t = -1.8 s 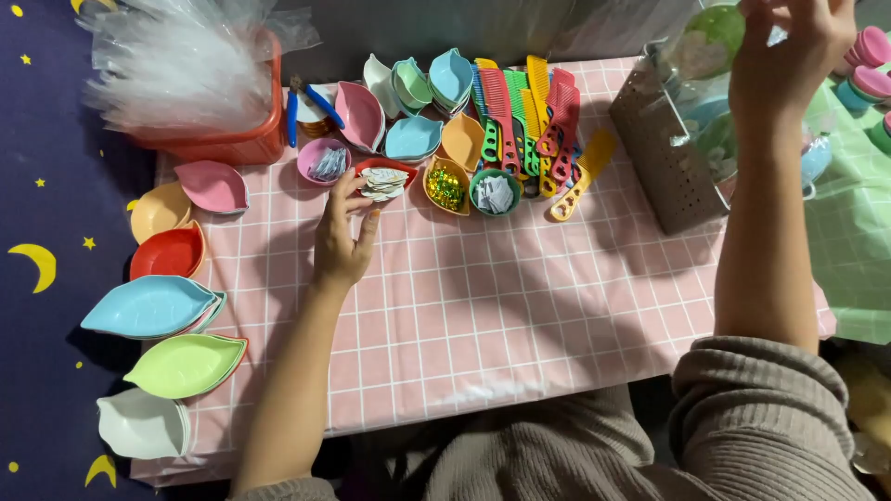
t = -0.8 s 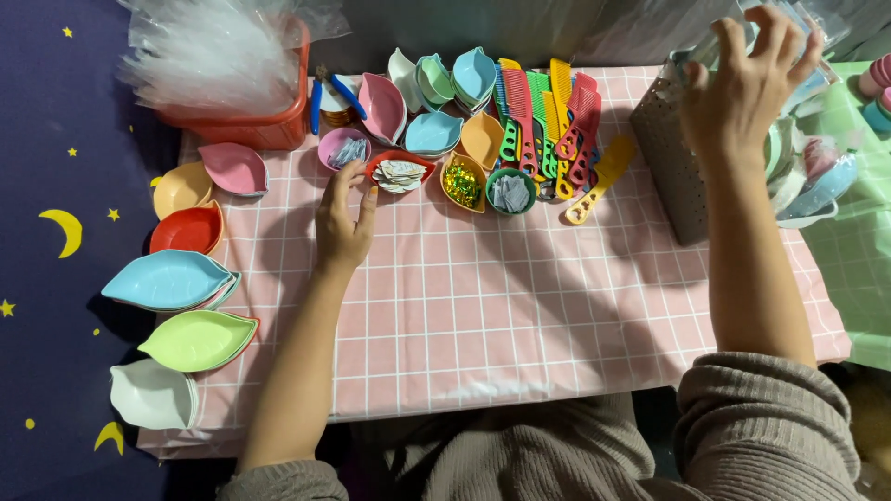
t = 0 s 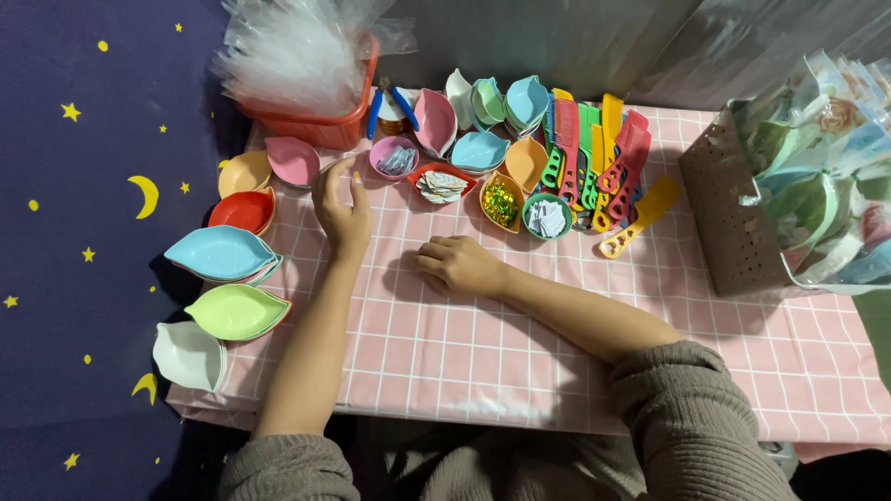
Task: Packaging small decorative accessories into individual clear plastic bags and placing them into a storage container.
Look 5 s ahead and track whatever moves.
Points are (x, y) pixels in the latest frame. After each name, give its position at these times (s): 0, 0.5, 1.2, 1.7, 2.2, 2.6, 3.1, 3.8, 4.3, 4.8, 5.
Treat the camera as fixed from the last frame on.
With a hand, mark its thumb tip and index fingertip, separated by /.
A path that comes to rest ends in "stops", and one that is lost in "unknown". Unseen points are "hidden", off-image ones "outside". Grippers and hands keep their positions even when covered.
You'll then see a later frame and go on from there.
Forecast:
small clear plastic bag: hidden hidden hidden (315, 64) (439, 231) (445, 251) (444, 263) (439, 264) (441, 268) stops
pink leaf-shaped dish: (292, 159) (292, 159) (292, 159) (292, 159) (292, 159) (292, 159) (292, 159) (292, 159) (297, 161) (334, 166) (358, 151)
left hand: (353, 177)/(353, 162) (318, 127)/(324, 123) (263, 84)/(281, 86) (272, 53)/(282, 53) (427, 184)/(426, 159) (438, 212)/(432, 196) (427, 218)/(426, 209) (388, 192)/(387, 194) (311, 192)/(320, 166) (333, 172)/(334, 164) (348, 172)/(349, 171)
right hand: (422, 271)/(421, 268) (418, 269)/(413, 265) (424, 271)/(412, 262) (423, 270)/(411, 263) (453, 214)/(445, 232) (442, 214)/(440, 218) (440, 218)/(444, 179) (437, 220)/(438, 219) (439, 223)/(446, 228) stops

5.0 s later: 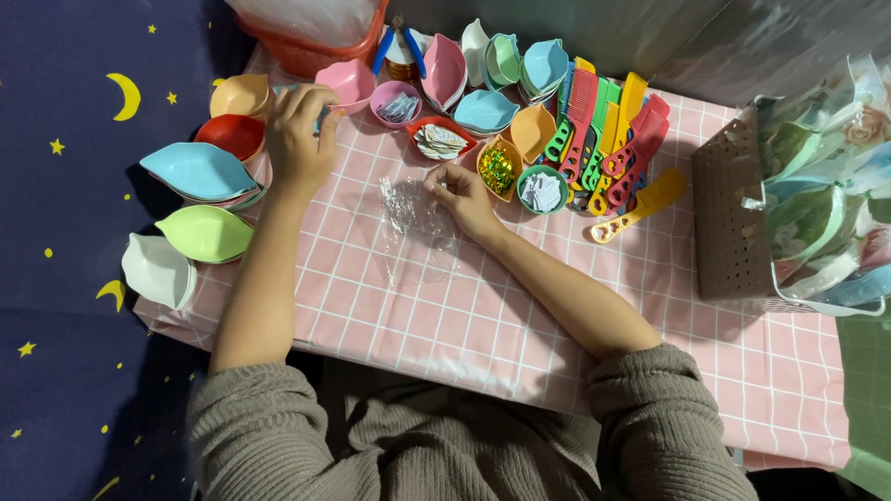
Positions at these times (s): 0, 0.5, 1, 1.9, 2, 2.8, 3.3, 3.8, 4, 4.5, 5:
pink leaf-shaped dish: (347, 84) (371, 118) (393, 150) (388, 172) (394, 174) (412, 165) (416, 170) (417, 172) (417, 177) (416, 184) (412, 197)
left hand: (335, 106)/(337, 106) (350, 122)/(347, 133) (366, 139)/(388, 120) (381, 148)/(396, 135) (386, 154)/(403, 142) (412, 166)/(416, 116) (407, 173)/(409, 129) (407, 161)/(411, 127) (407, 162)/(413, 132) (410, 162)/(416, 145) (411, 161)/(416, 155)
right hand: (424, 183)/(426, 187) (424, 184)/(424, 188) (418, 185)/(418, 188) (414, 193)/(420, 185) (416, 189)/(420, 182) (432, 169)/(440, 151) (432, 166)/(432, 144) (437, 166)/(441, 151) (436, 167)/(441, 158) (433, 169)/(439, 171) (431, 174)/(436, 171)

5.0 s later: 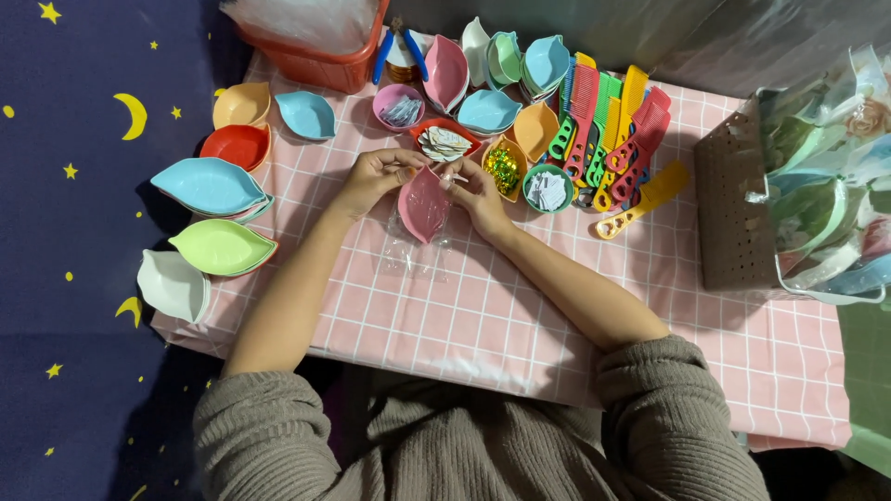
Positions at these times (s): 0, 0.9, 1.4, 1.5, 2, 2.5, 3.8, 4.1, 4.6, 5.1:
small clear plastic bag: (419, 230) (429, 243) (434, 244) (435, 243) (436, 244) (429, 244) (445, 229) (442, 218) (442, 220) (449, 210)
pink leaf-shaped dish: (423, 205) (423, 218) (428, 218) (428, 218) (428, 218) (422, 219) (438, 221) (437, 218) (438, 220) (447, 207)
white heart-shaped paper tag: hidden hidden hidden hidden (433, 139) (412, 156) (420, 187) (432, 186) (433, 205) (447, 210)
left hand: (419, 167)/(423, 160) (441, 153)/(451, 138) (439, 152)/(447, 141) (440, 142)/(447, 138) (432, 127)/(435, 128) (399, 161)/(402, 148) (411, 182)/(415, 172) (422, 184)/(427, 175) (430, 193)/(427, 161) (422, 173)/(412, 139)
right hand: (439, 179)/(444, 175) (432, 190)/(433, 184) (433, 188)/(434, 183) (434, 188)/(434, 183) (433, 190)/(434, 185) (429, 191)/(430, 187) (450, 175)/(452, 179) (451, 171)/(455, 174) (455, 168)/(456, 172) (475, 159)/(477, 162)

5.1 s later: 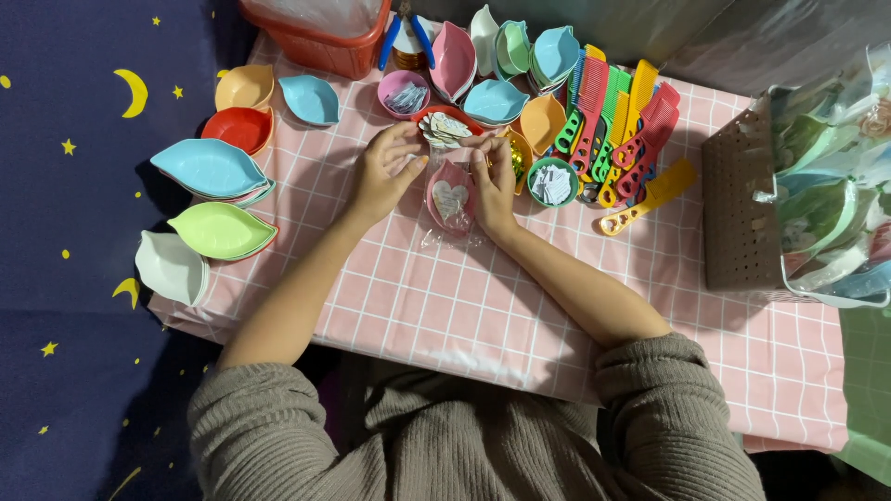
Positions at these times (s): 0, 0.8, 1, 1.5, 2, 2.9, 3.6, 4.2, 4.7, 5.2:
small clear plastic bag: (451, 199) (436, 180) (437, 180) (439, 184) (434, 196) (439, 205) (446, 203) (444, 193) (446, 197) (442, 207)
pink leaf-shaped dish: (450, 196) (436, 180) (437, 180) (439, 190) (434, 201) (439, 212) (445, 215) (443, 205) (445, 210) (443, 216)
white heart-shaped paper tag: (450, 199) (434, 183) (434, 187) (439, 194) (432, 208) (439, 220) (449, 223) (443, 210) (446, 217) hidden
left hand: (426, 160)/(416, 126) (426, 154)/(431, 141) (421, 153)/(430, 150) (427, 157)/(428, 144) (430, 159)/(426, 155) (445, 173)/(447, 174) (445, 174)/(449, 175) (439, 168)/(442, 156) (444, 174)/(439, 167) (444, 174)/(434, 168)
right hand: (479, 148)/(481, 151) (463, 148)/(443, 146) (463, 146)/(444, 148) (465, 150)/(444, 151) (453, 155)/(435, 168) (456, 167)/(436, 175) (457, 175)/(449, 185) (456, 167)/(441, 167) (451, 175)/(443, 182) (445, 179)/(440, 185)

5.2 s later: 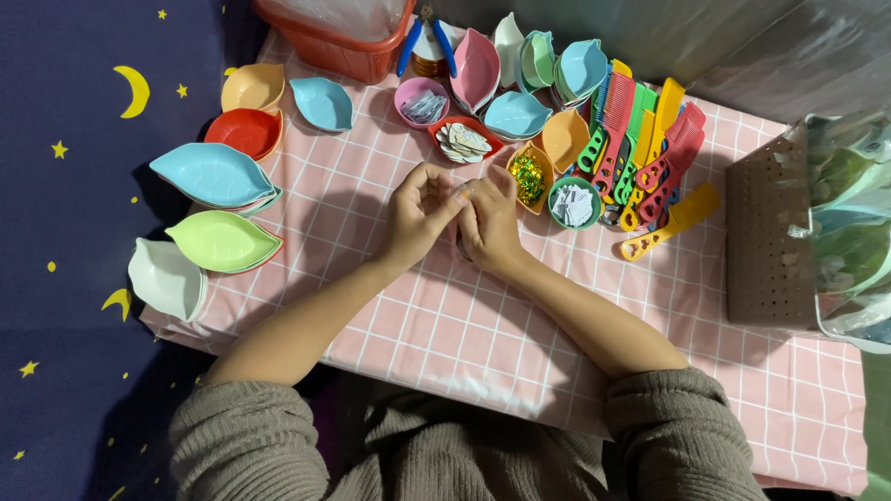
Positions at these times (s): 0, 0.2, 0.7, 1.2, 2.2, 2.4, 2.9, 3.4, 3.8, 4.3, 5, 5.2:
small clear plastic bag: (458, 227) (454, 221) (454, 216) (463, 235) (478, 230) (470, 215) (464, 212) (464, 222) (466, 225) (461, 222) stops
pink leaf-shaped dish: (459, 237) (460, 236) (461, 236) (462, 235) (480, 230) (473, 215) (468, 213) (467, 223) (469, 226) (462, 228) stops
white heart-shaped paper tag: hidden hidden hidden hidden (490, 232) (479, 215) (475, 215) (476, 225) hidden hidden hidden hidden
gold twist tie: hidden hidden hidden hidden hidden hidden hidden (517, 163) (472, 191) (460, 193) (454, 197) (458, 204)
left hand: (464, 193)/(452, 185) (452, 183)/(448, 181) (452, 194)/(449, 189) (469, 211)/(476, 217) (466, 214)/(474, 213) (461, 201)/(468, 201) (460, 194)/(467, 194) (466, 203)/(470, 192) (465, 202)/(470, 185) (464, 201)/(461, 180) (459, 194)/(449, 184) (462, 198)/(452, 188)
right hand: (463, 197)/(456, 202) (456, 202)/(454, 207) (448, 217)/(460, 215) (471, 201)/(444, 174) (537, 149)/(538, 145) (538, 167)/(539, 164) (531, 164)/(531, 163) (520, 161)/(519, 150) (479, 187)/(478, 185) (465, 201)/(464, 202) stops

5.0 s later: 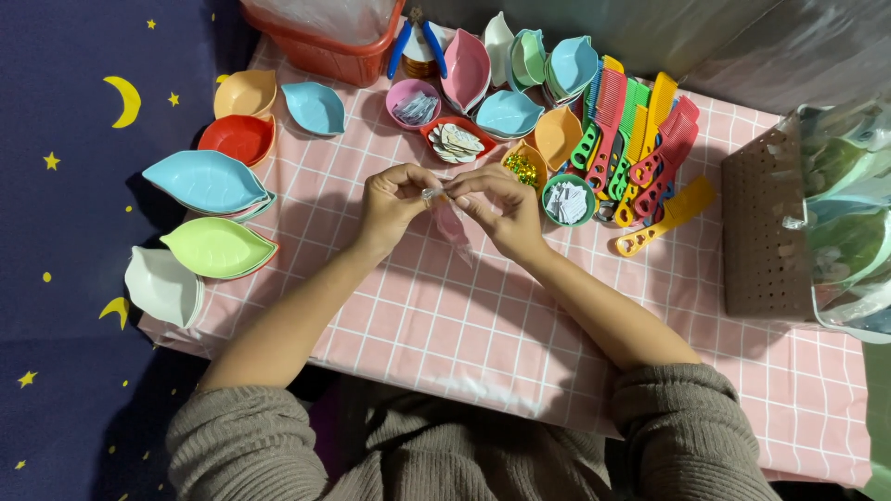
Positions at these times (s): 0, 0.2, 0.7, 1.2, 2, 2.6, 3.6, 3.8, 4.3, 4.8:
small clear plastic bag: (448, 220) (449, 223) (449, 233) (454, 210) (452, 215) (454, 217) (447, 240) (445, 242) (441, 230) (449, 211)
pink leaf-shaped dish: (450, 223) (450, 225) (449, 235) (455, 214) (452, 219) (453, 221) (447, 244) (445, 247) (441, 234) (447, 214)
gold twist tie: (445, 195) (450, 202) (445, 204) (450, 198) (449, 204) (457, 197) (454, 211) (454, 215) (457, 199) (469, 190)
left hand: (451, 192)/(441, 182) (454, 196)/(444, 186) (453, 202)/(438, 188) (453, 195)/(454, 187) (451, 194)/(427, 185) (461, 198)/(453, 187) (450, 210)/(453, 201) (450, 213)/(456, 204) (456, 200)/(457, 188) (469, 215)/(469, 192)
right hand: (451, 198)/(452, 195) (452, 199)/(451, 196) (446, 207)/(447, 187) (457, 196)/(453, 184) (448, 202)/(444, 203) (457, 189)/(455, 185) (451, 209)/(452, 202) (452, 218)/(457, 213) (456, 200)/(461, 196) (471, 183)/(478, 181)

